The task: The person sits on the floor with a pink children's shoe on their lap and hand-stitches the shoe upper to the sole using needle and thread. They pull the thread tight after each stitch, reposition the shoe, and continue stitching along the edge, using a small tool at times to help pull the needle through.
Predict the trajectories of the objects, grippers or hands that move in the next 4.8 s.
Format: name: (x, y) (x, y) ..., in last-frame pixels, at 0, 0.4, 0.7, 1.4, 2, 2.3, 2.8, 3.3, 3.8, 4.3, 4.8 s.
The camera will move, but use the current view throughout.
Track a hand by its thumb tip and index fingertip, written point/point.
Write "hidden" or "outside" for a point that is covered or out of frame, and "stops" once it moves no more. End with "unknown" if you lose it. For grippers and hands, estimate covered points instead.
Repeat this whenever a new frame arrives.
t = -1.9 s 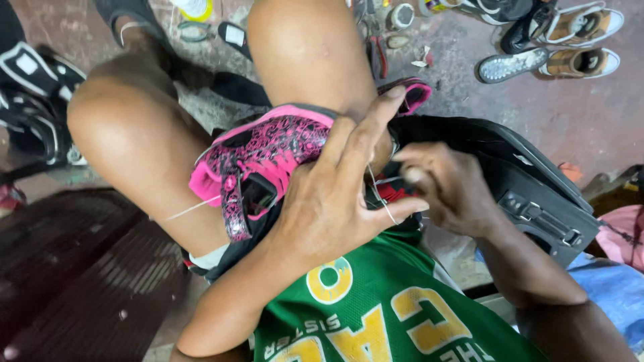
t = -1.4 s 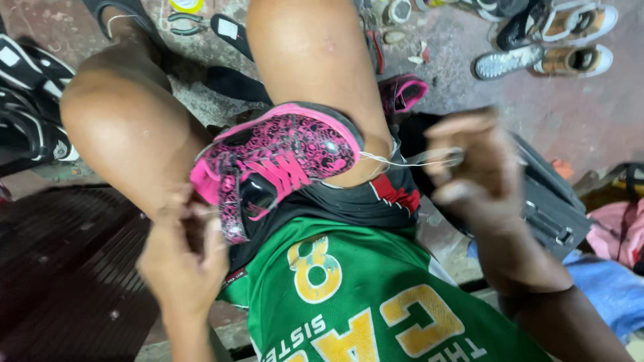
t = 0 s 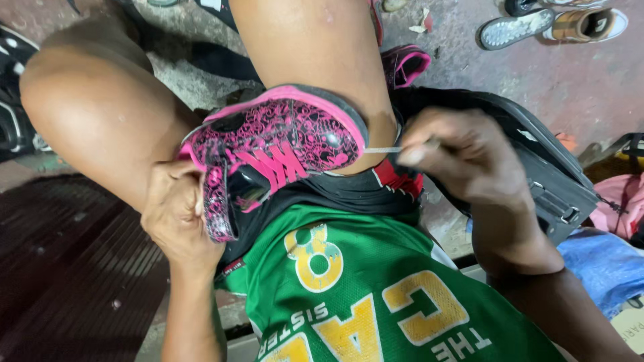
pink and black patterned children's shoe: (277, 144) (277, 141) (273, 145) (288, 145) (280, 145) (280, 145) (283, 144) (293, 140) (313, 125) (297, 129) (288, 134)
stitching awl with brass-coloured handle: (435, 144) (429, 144) (381, 148) (407, 158) (426, 165) (416, 154) (385, 141) (423, 132) (443, 108) (434, 114) (384, 124)
white stitching thread: (382, 150) (362, 152) (152, 217) (401, 120) (399, 114) (399, 114) (399, 114) (210, 202) (240, 200) (245, 166) (385, 143)
left hand: (212, 175)/(204, 193) (229, 185)/(221, 154) (240, 198)/(237, 194) (330, 173)/(310, 142) (323, 171)/(307, 143) (329, 175)/(308, 143) (346, 168)/(288, 142) (191, 213)/(187, 219) (230, 212)/(212, 209) (235, 183)/(243, 180) (269, 158)/(278, 138)
right hand: (399, 159)/(403, 162) (397, 162)/(401, 148) (341, 131)/(359, 142) (466, 126)/(442, 113) (407, 156)/(390, 137) (423, 156)/(396, 134) (400, 148)/(389, 132) (408, 136)/(412, 130) (423, 117)/(423, 108) (414, 121)/(416, 112) (387, 130)/(402, 120)

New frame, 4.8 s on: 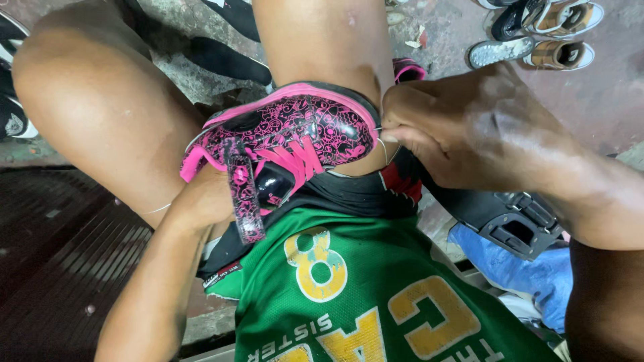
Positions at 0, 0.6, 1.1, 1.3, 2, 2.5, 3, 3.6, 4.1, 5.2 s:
pink and black patterned children's shoe: (284, 139) (280, 141) (277, 144) (278, 142) (274, 143) (274, 147) (274, 146) (287, 147) (288, 150) (281, 155)
stitching awl with brass-coloured handle: (385, 130) (381, 137) (436, 125) (447, 118) (444, 153) (492, 155) (487, 158) (481, 161) (407, 144) hidden
white stitching thread: (383, 149) (384, 161) (382, 135) (389, 121) (386, 125) (413, 168) (388, 173) (416, 159) (152, 213) (376, 160)
left hand: (265, 163)/(275, 143) (257, 164)/(268, 144) (252, 171)/(263, 146) (215, 217)/(221, 183) (367, 144)/(369, 136) (387, 181)/(411, 115) (419, 201)/(402, 88) (209, 205)/(163, 178) (43, 262)/(58, 269) (224, 181)/(203, 222)
right hand: (388, 135)/(404, 126) (392, 144)/(395, 140) (405, 149)/(476, 123) (436, 130)/(503, 115) (401, 200)/(407, 147) (449, 164)/(450, 161) (552, 44)/(547, 47) (461, 185)/(465, 137) (354, 171)/(384, 120) (404, 207)/(408, 122)

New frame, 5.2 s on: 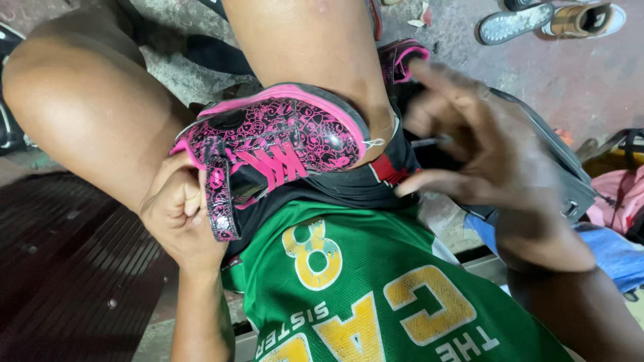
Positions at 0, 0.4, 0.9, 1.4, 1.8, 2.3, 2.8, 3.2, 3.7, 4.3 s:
pink and black patterned children's shoe: (274, 141) (273, 139) (261, 134) (279, 140) (279, 144) (275, 142) (261, 138) (281, 138) (311, 110) (267, 128)
stitching awl with brass-coloured handle: hidden hidden (385, 125) (505, 122) (401, 150) (393, 142) (409, 128) (421, 117) (463, 77) (382, 107)
white stitching thread: (374, 143) (402, 138) (342, 166) (386, 132) (369, 165) (369, 165) (369, 165) (182, 206) (259, 179) (181, 197)
left hand: (214, 169)/(194, 211) (247, 189)/(227, 147) (219, 195)/(198, 221) (329, 167)/(295, 131) (322, 171)/(296, 139) (335, 174)/(311, 144) (330, 163)/(271, 146) (124, 228)/(131, 242) (221, 217)/(208, 218) (263, 157)/(263, 162)
right hand: (400, 190)/(401, 98) (456, 135)/(446, 138) (352, 111)/(368, 124) (487, 91)/(460, 72) (412, 155)/(388, 135) (420, 154)/(383, 129) (365, 127)/(355, 125) (399, 136)/(398, 120) (431, 85)/(420, 77) (392, 115)/(388, 97)

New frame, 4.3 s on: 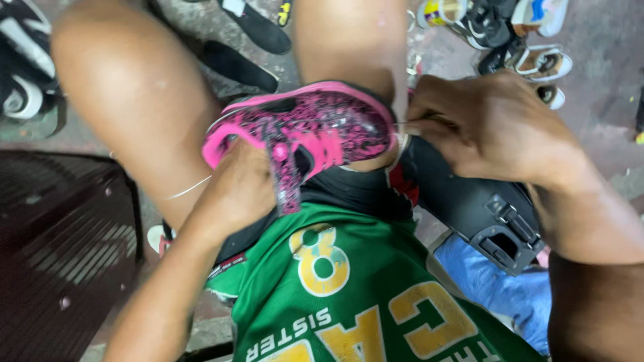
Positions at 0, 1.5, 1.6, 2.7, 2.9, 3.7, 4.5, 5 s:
pink and black patterned children's shoe: (302, 129) (317, 135) (318, 137) (306, 132) (301, 135) (309, 134) (300, 139) (310, 137)
stitching awl with brass-coloured handle: (415, 123) (447, 124) (454, 122) (486, 175) (453, 174) (423, 182) (421, 138) (428, 137)
white stitching thread: (189, 188) (403, 142) (398, 145) (411, 173) (380, 186) (391, 193) (413, 145) (135, 184)
left hand: (289, 157)/(286, 162) (258, 189)/(271, 174) (237, 186)/(242, 157) (399, 159)/(439, 97) (415, 189)/(451, 100) (431, 200)/(451, 103) (122, 208)/(84, 207) outside/(7, 238)
right hand: (422, 130)/(421, 115) (434, 142)/(501, 120) (441, 143)/(505, 125) (455, 186)/(453, 188) (406, 185)/(412, 172) (425, 193)/(405, 169) (371, 171)/(395, 107) (379, 164)/(408, 119)

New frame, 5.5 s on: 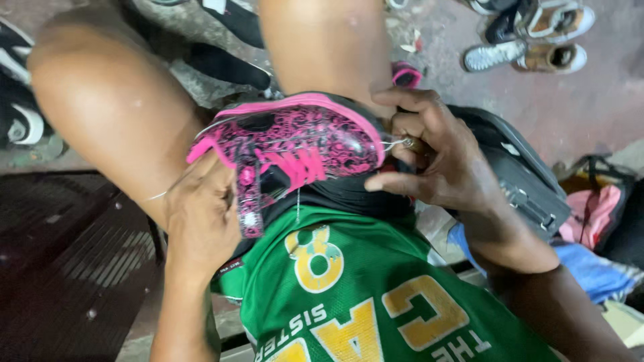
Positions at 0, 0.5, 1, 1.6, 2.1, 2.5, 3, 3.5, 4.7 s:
pink and black patterned children's shoe: (290, 143) (285, 150) (285, 148) (290, 146) (283, 152) (295, 145) (262, 131) (266, 138) (279, 135)
stitching awl with brass-coloured handle: (411, 144) (409, 165) (416, 139) (458, 159) (400, 150) (455, 101) (569, 97) (418, 167) hidden
white stitching thread: (392, 144) (380, 161) (392, 151) (391, 175) (157, 204) (397, 132) (409, 123) (418, 125) (418, 125)
left hand: (246, 179)/(249, 163) (240, 183)/(239, 183) (247, 174)/(252, 135) (252, 187)/(258, 156) (231, 207)/(215, 217) (336, 191)/(334, 163) (318, 175)/(308, 154) (328, 183)/(303, 155) (352, 192)/(313, 160)
right hand: (380, 188)/(395, 96) (374, 184)/(381, 159) (403, 158)/(406, 132) (459, 142)/(445, 147) (369, 134)/(380, 150) (439, 104)/(433, 132) (593, 68)/(554, 78) (411, 169)/(395, 149) (397, 152)/(409, 151)

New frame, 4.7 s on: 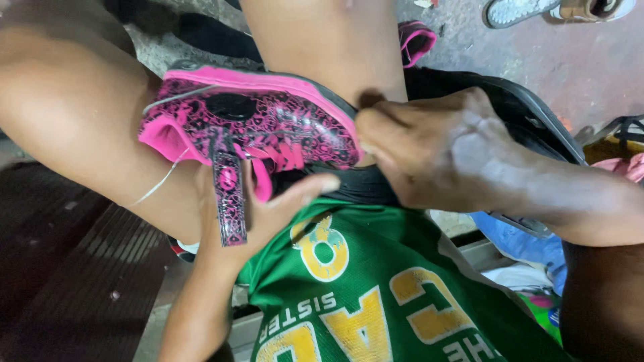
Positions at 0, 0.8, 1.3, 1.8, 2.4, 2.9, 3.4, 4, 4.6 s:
pink and black patterned children's shoe: (254, 121) (292, 106) (265, 123) (260, 126) (255, 126) (258, 123) (258, 124) (274, 119) (279, 125)
stitching awl with brass-coloured handle: hidden (456, 84) (400, 119) (380, 129) (362, 136) (401, 119) (441, 100) (478, 109) (417, 162)
white stitching thread: (161, 181) (217, 184) (386, 119) (370, 129) (383, 148) (394, 164) (380, 110) (413, 112) (386, 150)
left hand: (324, 180)/(284, 148) (196, 208)/(175, 210) (219, 172)/(224, 178) (259, 178)/(258, 149) (243, 164)/(251, 140) (233, 165)/(247, 147) (227, 176)/(246, 160) (398, 148)/(404, 134) (366, 159)/(386, 117)
right hand: (368, 139)/(380, 138) (422, 100)/(416, 91) (399, 128)/(418, 112) (386, 141)/(404, 129) (363, 146)/(382, 134) (403, 134)/(398, 115) (407, 133)/(484, 92) (426, 147)/(499, 113) (381, 188)/(386, 159)

